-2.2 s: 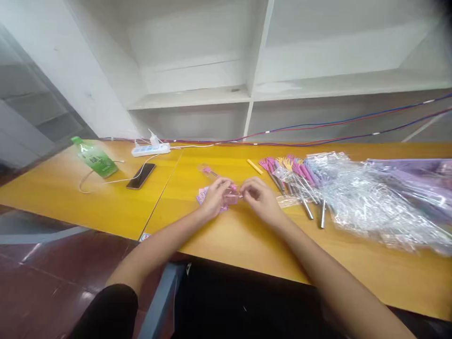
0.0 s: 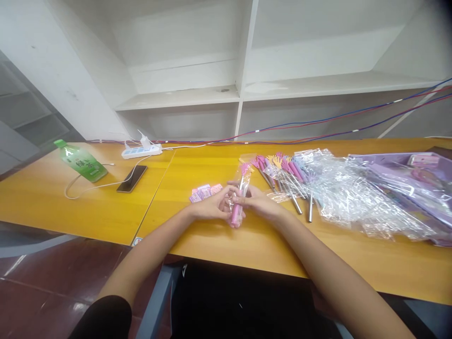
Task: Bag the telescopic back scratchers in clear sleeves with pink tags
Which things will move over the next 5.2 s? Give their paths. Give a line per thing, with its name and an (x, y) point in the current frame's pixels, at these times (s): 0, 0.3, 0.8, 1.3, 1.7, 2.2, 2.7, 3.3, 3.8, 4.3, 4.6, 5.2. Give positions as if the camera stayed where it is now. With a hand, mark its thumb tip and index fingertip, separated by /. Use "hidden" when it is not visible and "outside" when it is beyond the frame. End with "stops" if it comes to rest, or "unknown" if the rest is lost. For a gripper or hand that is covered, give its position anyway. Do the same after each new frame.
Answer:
pink back scratcher in clear sleeve: (240, 196) (240, 190) (225, 213) (225, 217) (224, 223) (223, 218) (217, 217) (217, 218) (219, 219) (221, 226) (223, 230) (224, 233)
small pink tag: hidden hidden hidden hidden hidden hidden hidden hidden (226, 192) (249, 172) (240, 174) (239, 174)
left hand: (237, 218)/(240, 198) (236, 205)/(239, 189) (221, 181)/(221, 173) (217, 178)/(216, 174) (211, 171)/(208, 172) (215, 176)/(216, 172) (217, 181)/(217, 168) (222, 181)/(212, 157) (227, 186)/(219, 161) unknown
right hand: (231, 200)/(228, 192) (236, 188)/(234, 187) (223, 219)/(220, 215) (223, 223)/(220, 219) (223, 229)/(219, 225) (221, 222)/(218, 218) (224, 200)/(226, 209) (221, 204)/(219, 196) (225, 200)/(219, 192) (249, 172)/(259, 172) (242, 176)/(252, 177) (242, 176)/(250, 177)

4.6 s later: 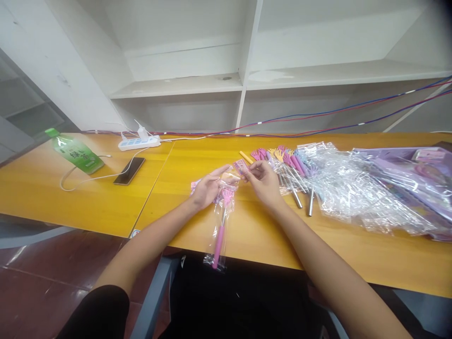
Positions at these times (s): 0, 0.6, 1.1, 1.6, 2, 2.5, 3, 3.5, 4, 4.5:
pink back scratcher in clear sleeve: (222, 224) (224, 227) (224, 226) (224, 226) (223, 223) (221, 224) (225, 230) (232, 219) (237, 199) (446, 183)
small pink tag: (241, 168) (239, 168) (236, 173) (231, 181) (231, 179) (229, 180) (228, 181) (223, 174) (217, 167) hidden
left hand: (220, 177)/(231, 168) (216, 175)/(231, 168) (214, 173)/(232, 167) (215, 175)/(233, 168) (216, 174)/(232, 165) (232, 183)/(232, 171) (230, 181)/(216, 181) (220, 176)/(212, 176) (211, 169)/(200, 171) (222, 183)/(221, 181)
right hand: (243, 169)/(252, 170) (243, 169)/(250, 171) (240, 173)/(244, 173) (239, 178)/(234, 178) (238, 177)/(238, 169) (239, 181)/(232, 185) (230, 183)/(243, 180) (231, 183)/(235, 185) (242, 214)/(248, 216) unknown

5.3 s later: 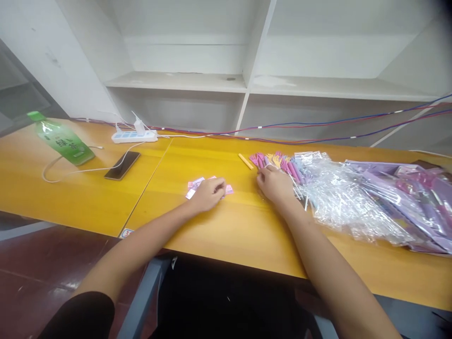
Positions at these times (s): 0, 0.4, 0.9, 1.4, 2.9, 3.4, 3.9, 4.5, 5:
telescopic back scratcher with pink claw: hidden hidden hidden hidden (278, 166) (271, 169) (265, 171) (259, 183) (250, 183)
pink handle grip: hidden (260, 164) (258, 153) (252, 149) (226, 180) (225, 184) (224, 183) (222, 187) (215, 184)
left hand: (221, 189)/(223, 194) (220, 188)/(221, 194) (221, 189)/(221, 195) (221, 189)/(219, 195) (229, 182)/(230, 184) (231, 185)/(234, 182) (229, 184)/(232, 182) (230, 189)/(231, 187) (207, 173)/(216, 164)
right hand: (261, 174)/(259, 174) (262, 173)/(267, 171) (261, 165)/(264, 166) (256, 165)/(257, 163) (284, 155)/(272, 167) (273, 160)/(261, 169) (265, 164)/(252, 172) (323, 149)/(284, 157) (298, 154)/(267, 162)

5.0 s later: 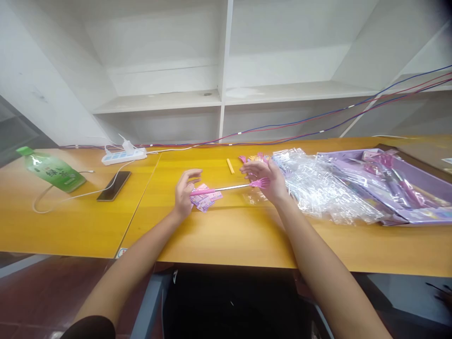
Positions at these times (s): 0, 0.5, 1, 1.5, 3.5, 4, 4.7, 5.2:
telescopic back scratcher with pink claw: (233, 187) (227, 192) (223, 196) (220, 195) (244, 170) (224, 184) (224, 188) (241, 186)
left hand: (193, 183)/(201, 174) (197, 186)/(205, 178) (199, 188)/(206, 181) (213, 199)/(212, 199) (165, 173)/(166, 176) (206, 190)/(208, 190) (211, 196)/(211, 194) (154, 181)/(156, 183)
right hand: (269, 157)/(246, 166) (252, 167)/(235, 177) (238, 177)/(227, 188) (217, 199)/(218, 198) (314, 169)/(315, 172) (235, 184)/(235, 187) (231, 188)/(231, 192) unknown

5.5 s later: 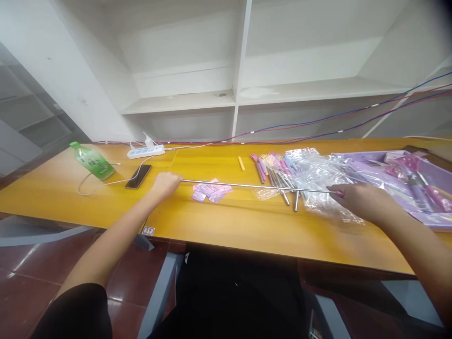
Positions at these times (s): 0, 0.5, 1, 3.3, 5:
telescopic back scratcher with pink claw: (254, 186) (260, 174) (243, 170) (241, 171) hidden
left hand: (175, 181)/(176, 183) (174, 168)/(176, 170) (227, 173)/(230, 175) (216, 174)/(218, 176) unknown
right hand: (331, 192)/(329, 194) (339, 180)/(338, 178) (250, 176)/(252, 168) (260, 169)/(257, 173) (262, 162)/(261, 152)

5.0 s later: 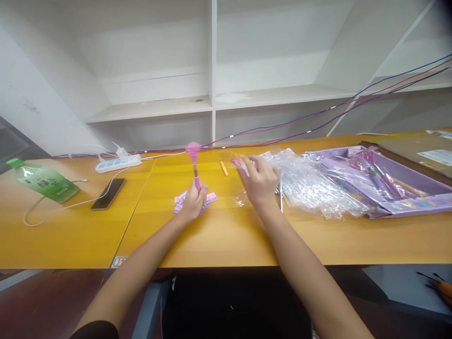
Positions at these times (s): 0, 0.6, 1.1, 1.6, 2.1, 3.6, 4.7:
telescopic back scratcher with pink claw: hidden (187, 171) (197, 171) (193, 170) (151, 166) (235, 180) (222, 183)
pink handle grip: hidden (192, 184) (198, 185) (198, 183) (164, 176) (238, 201) (229, 202)
clear plastic sleeve: (260, 166) (229, 178) (228, 190) (220, 188) (190, 172) (196, 182) (215, 195)
right hand: (244, 167)/(241, 157) (223, 185)/(228, 174) (250, 186)/(246, 182) (230, 189)/(226, 189) (224, 209)/(220, 200) (222, 182)/(224, 183) (212, 192)/(214, 192)

